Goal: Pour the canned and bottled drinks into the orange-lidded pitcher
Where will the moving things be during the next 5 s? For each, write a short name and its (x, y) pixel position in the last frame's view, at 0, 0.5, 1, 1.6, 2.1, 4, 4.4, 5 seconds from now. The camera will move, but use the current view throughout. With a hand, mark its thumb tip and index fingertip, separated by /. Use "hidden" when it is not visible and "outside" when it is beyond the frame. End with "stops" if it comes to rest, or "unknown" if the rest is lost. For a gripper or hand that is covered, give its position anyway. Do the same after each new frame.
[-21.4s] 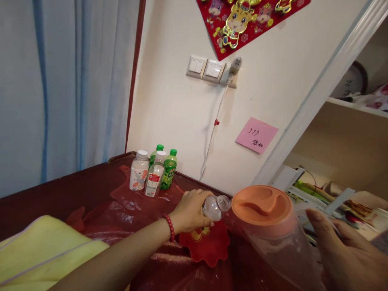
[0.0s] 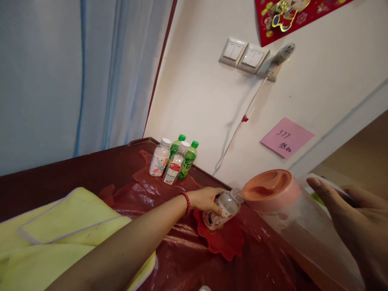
clear pitcher with orange lid: hidden (294, 228) (294, 228) (294, 228) (294, 228) (284, 229) (282, 230) (279, 227)
left hand: (226, 221)/(233, 199) (225, 221)/(233, 199) (225, 221)/(232, 199) (225, 220)/(232, 198) (225, 219)/(231, 198) (225, 216)/(232, 196) (225, 214)/(232, 195) (230, 210)/(231, 191)

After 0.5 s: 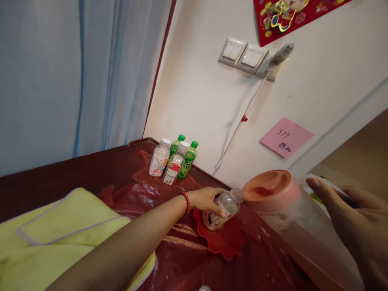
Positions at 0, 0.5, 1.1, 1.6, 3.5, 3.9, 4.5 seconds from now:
clear pitcher with orange lid: (294, 228) (294, 228) (294, 228) (294, 227) (283, 228) (282, 230) (278, 227)
left hand: (225, 221)/(232, 199) (225, 221)/(232, 199) (225, 220)/(232, 198) (225, 219)/(231, 198) (225, 216)/(232, 196) (225, 213)/(232, 195) (230, 210)/(231, 191)
right hand: (311, 181)/(319, 194) (310, 181)/(319, 191) (310, 183)/(318, 191) (311, 184)/(319, 195) (318, 192)/(324, 219) (339, 219)/(330, 238) (338, 238)/(322, 237)

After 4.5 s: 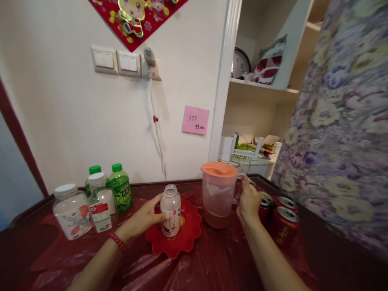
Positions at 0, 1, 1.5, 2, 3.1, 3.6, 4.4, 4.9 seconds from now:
clear pitcher with orange lid: (218, 195) (219, 196) (219, 196) hidden hidden (215, 193) (213, 189) (213, 188)
small clear bottle with cartoon label: (170, 212) (171, 214) (171, 213) (172, 212) (173, 216) (172, 219) stops
left hand: (172, 216)/(174, 194) (173, 221)/(173, 197) (174, 218)/(173, 196) (173, 217)/(173, 195) (176, 223)/(176, 198) (176, 227)/(176, 201) stops
right hand: (244, 177)/(239, 182) (244, 185)/(240, 189) (244, 187)/(239, 188) unknown

